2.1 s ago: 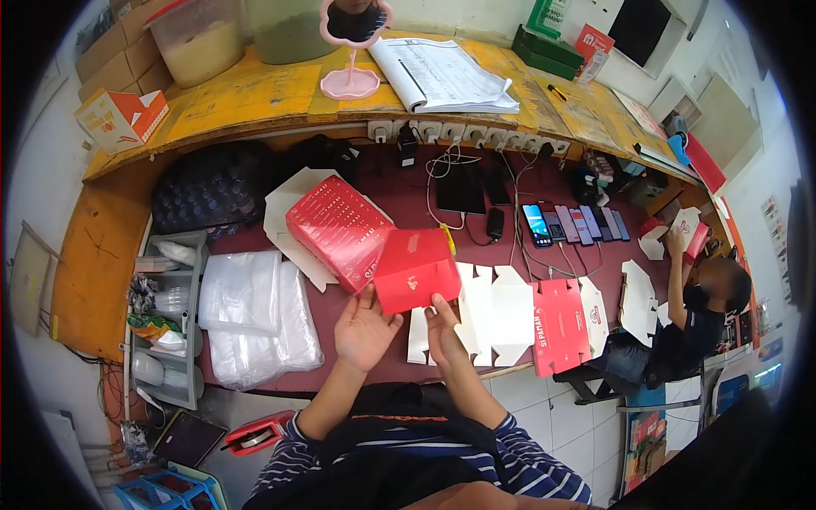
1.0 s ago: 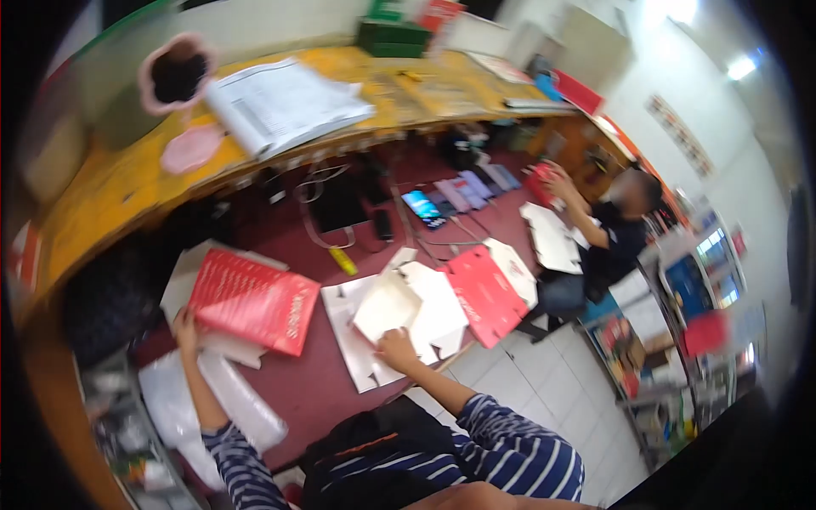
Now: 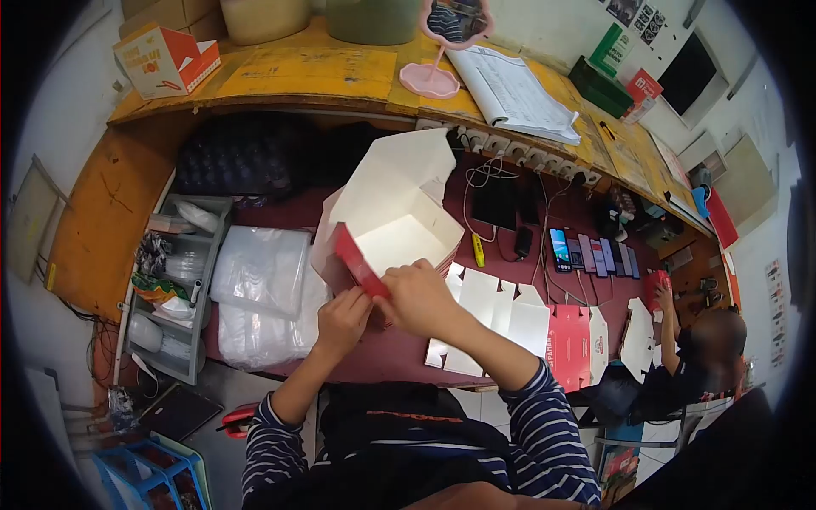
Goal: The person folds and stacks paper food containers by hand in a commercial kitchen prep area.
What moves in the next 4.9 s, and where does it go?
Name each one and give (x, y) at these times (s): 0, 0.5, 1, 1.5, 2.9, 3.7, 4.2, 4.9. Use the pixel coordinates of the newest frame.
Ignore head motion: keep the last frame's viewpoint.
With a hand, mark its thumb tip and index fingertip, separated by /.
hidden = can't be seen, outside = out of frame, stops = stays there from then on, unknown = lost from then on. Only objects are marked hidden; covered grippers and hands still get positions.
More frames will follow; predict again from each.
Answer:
stack of nested red food boxes: (376, 283) (360, 289) (388, 302) (407, 288) (336, 254) stops
red paper food box: (491, 319) (491, 319) (491, 319) (491, 319) (459, 274) (503, 271) (466, 332) (481, 293)
left hand: (371, 304)/(371, 297) (373, 313)/(378, 308) (356, 292)/(354, 276) (410, 307)/(387, 282) (462, 335)/(459, 314) (435, 310)/(433, 281) (402, 296)/(419, 293) (472, 368)/(475, 332)
right hand: (380, 303)/(390, 295) (382, 295)/(389, 289) (367, 277)/(379, 279) (423, 189)/(434, 196) (547, 349)/(539, 331) (517, 331)/(533, 317) (519, 351)/(505, 331) (486, 326)/(502, 312)

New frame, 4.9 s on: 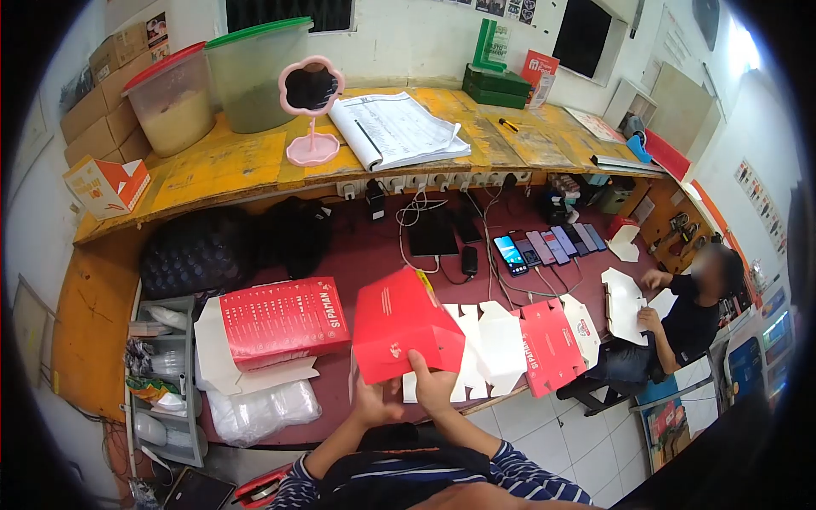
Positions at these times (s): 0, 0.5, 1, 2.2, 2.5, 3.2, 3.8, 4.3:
stack of nested red food boxes: (278, 325) (278, 325) (278, 325) (279, 319) (297, 345) (296, 366) (313, 349) (315, 343)
red paper food box: (403, 325) (393, 312) (386, 327) (332, 316) (254, 321) (273, 311) (289, 295) (306, 315)
left hand: (399, 395)/(397, 362) (389, 360)/(387, 346) (370, 361)/(371, 363) (312, 360)/(305, 361) (311, 377)/(303, 374) (294, 373)/(291, 370) (287, 364)/(273, 351) (313, 370)/(287, 358)
right hand: (411, 354)/(425, 337) (410, 348)/(419, 341) (399, 353)/(408, 331) (337, 378)/(342, 362) (265, 377)/(271, 364) (289, 362)/(295, 353) (276, 349)/(278, 343) (284, 271)/(306, 265)

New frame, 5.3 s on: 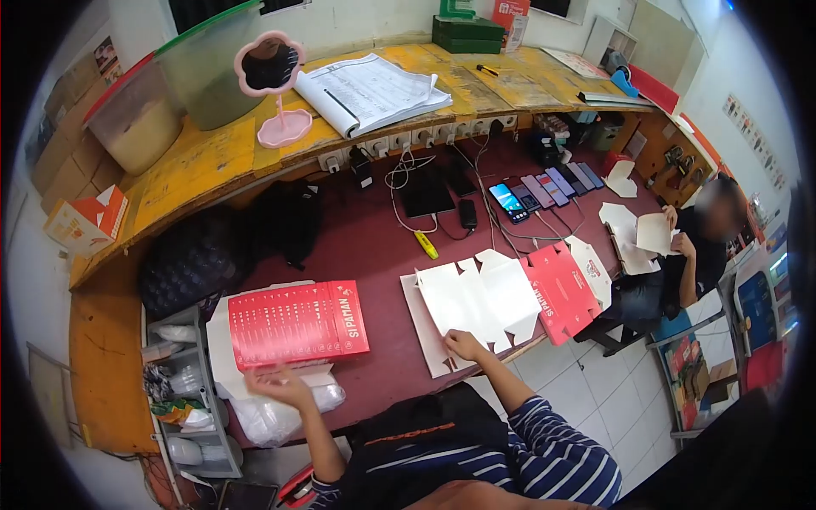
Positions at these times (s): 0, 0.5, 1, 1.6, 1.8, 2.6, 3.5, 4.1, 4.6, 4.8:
stack of nested red food boxes: (291, 326) (291, 326) (291, 326) (291, 326) (291, 326) (291, 326) (291, 326) (284, 329) (265, 327) (251, 318)
red paper food box: (474, 303) (450, 245) (390, 299) (434, 282) (408, 328) (382, 294) (397, 287) (449, 299) (404, 286) (318, 311)
left hand: (281, 360)/(257, 366) (414, 333)/(422, 322) (402, 340)/(395, 315) (353, 332)/(364, 312) (326, 328)/(348, 319) (386, 333)/(384, 320) (349, 332)/(364, 329) (246, 358)/(233, 358) (293, 354)/(282, 352) (332, 363)/(320, 353)
right hand: (441, 339)/(449, 343) (500, 316)/(484, 306) (445, 321)/(445, 311) (394, 365)/(401, 332) (459, 328)/(440, 308) (422, 326)/(414, 308) (413, 310)/(423, 286) (425, 327)/(430, 314) (400, 332)/(407, 321) (341, 386)/(335, 367)

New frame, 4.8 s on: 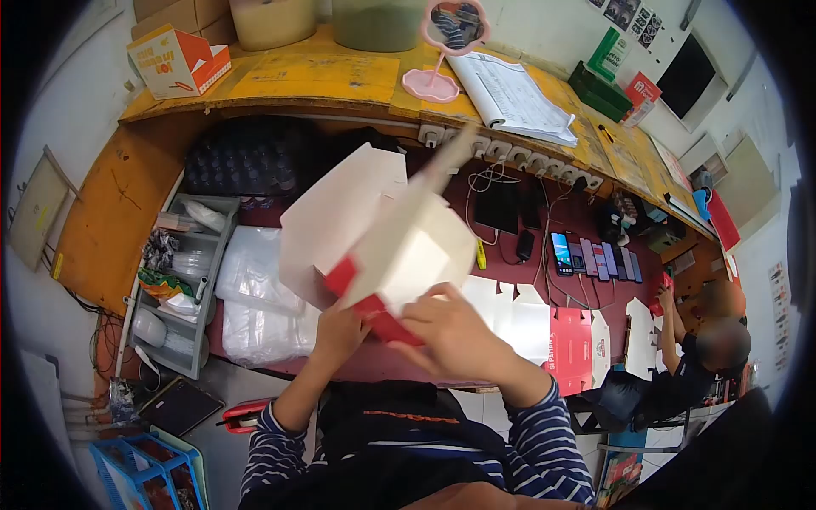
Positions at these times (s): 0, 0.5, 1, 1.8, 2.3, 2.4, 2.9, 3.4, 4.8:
stack of nested red food boxes: (338, 236) (358, 300) (346, 292) (378, 264) (336, 257) (344, 255) (361, 258) stops
red paper food box: (414, 261) (370, 241) (371, 240) (357, 229) hidden hidden hidden hidden hidden
red paper food box: (507, 319) (507, 319) (507, 319) (507, 319) (507, 319) (505, 318) (557, 254) (556, 280) (560, 280)
left hand: (375, 317)/(368, 302) (356, 314)/(359, 307) (361, 321)/(364, 312) (375, 289)/(338, 266) (284, 276)/(253, 273) (291, 273)/(258, 269) (459, 317)/(475, 323) (468, 331)/(469, 314) (418, 288)/(432, 281)
right hand: (399, 342)/(403, 321) (362, 304)/(375, 294) (345, 286)/(351, 284) (379, 186)/(388, 179) (434, 353)/(451, 346) (443, 348)/(454, 345) (524, 337)/(523, 325) (488, 331)/(499, 333) (441, 340)/(453, 322)

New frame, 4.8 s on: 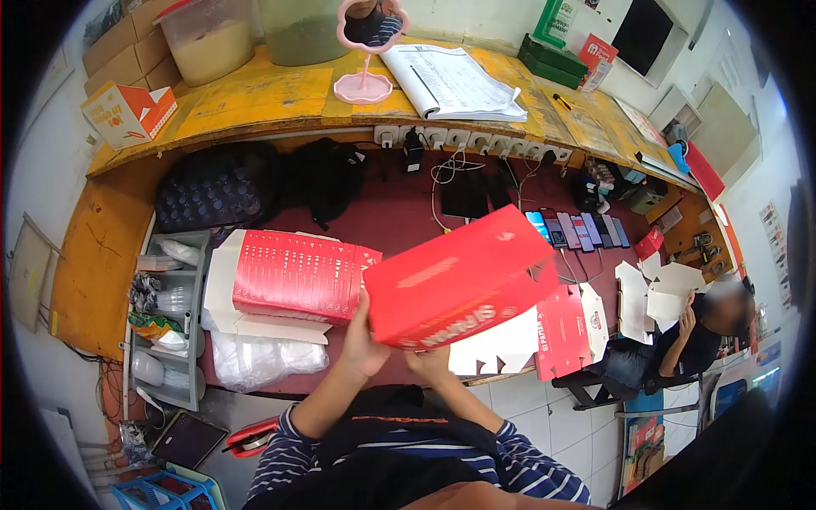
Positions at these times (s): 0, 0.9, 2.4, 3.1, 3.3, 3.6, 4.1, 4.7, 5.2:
stack of nested red food boxes: (296, 275) (296, 275) (299, 277) (248, 256) (303, 294) (273, 312) (263, 309) (321, 274) (301, 265)
red paper food box: (456, 280) (420, 287) (469, 294) (262, 277) (237, 279) (260, 266) (263, 258) (302, 247) hidden
left hand: (370, 295)/(387, 285) (406, 322)/(404, 306) (239, 291)/(229, 289) (324, 323)/(315, 314) (317, 333)/(314, 324) (303, 331)/(302, 326) (302, 333)/(302, 321) (308, 318)/(288, 302) (267, 289)/(231, 283)
right hand: (408, 343)/(418, 322) (441, 308)/(448, 295) (437, 332)/(452, 322) (332, 354)/(338, 339) (296, 338)/(304, 327) (309, 317)/(318, 310) (278, 306)/(284, 299) (307, 200)/(330, 187) (393, 282)/(408, 287)

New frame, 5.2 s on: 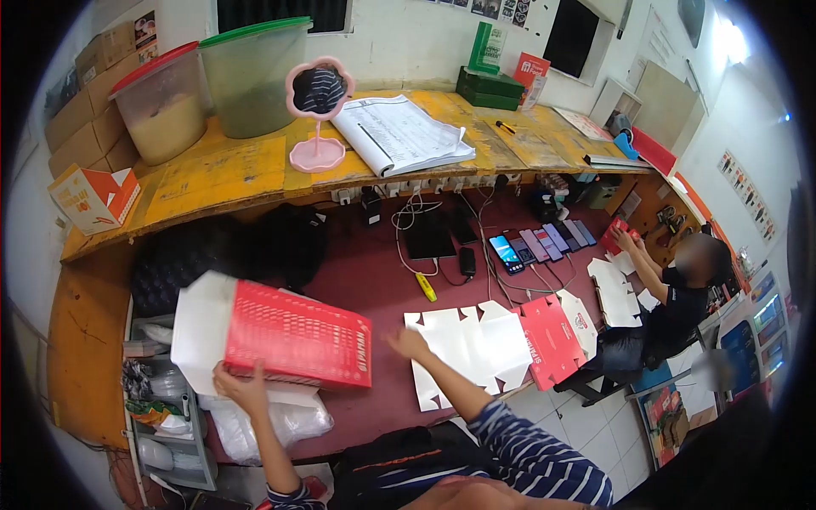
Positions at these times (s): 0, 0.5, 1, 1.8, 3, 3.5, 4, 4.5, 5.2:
red paper food box: (469, 351) (473, 355) (473, 305) (439, 306) (416, 343) (421, 320) (385, 289) (411, 303) (402, 329)
left hand: (261, 363)/(225, 362) (242, 374)/(221, 379) (417, 381)/(432, 383) (438, 362)/(426, 338) (357, 361)/(370, 344) (430, 373)/(412, 346) (390, 352)/(385, 342) (405, 352)/(392, 337) (383, 358)/(381, 355)
right hand: (379, 335)/(394, 336) (414, 390)/(428, 384) (464, 367)/(473, 360) (476, 359)/(490, 345) (474, 342)/(461, 339) (445, 345)/(451, 332) (472, 320)/(466, 323) (452, 344)/(464, 337) (420, 358)/(429, 334)

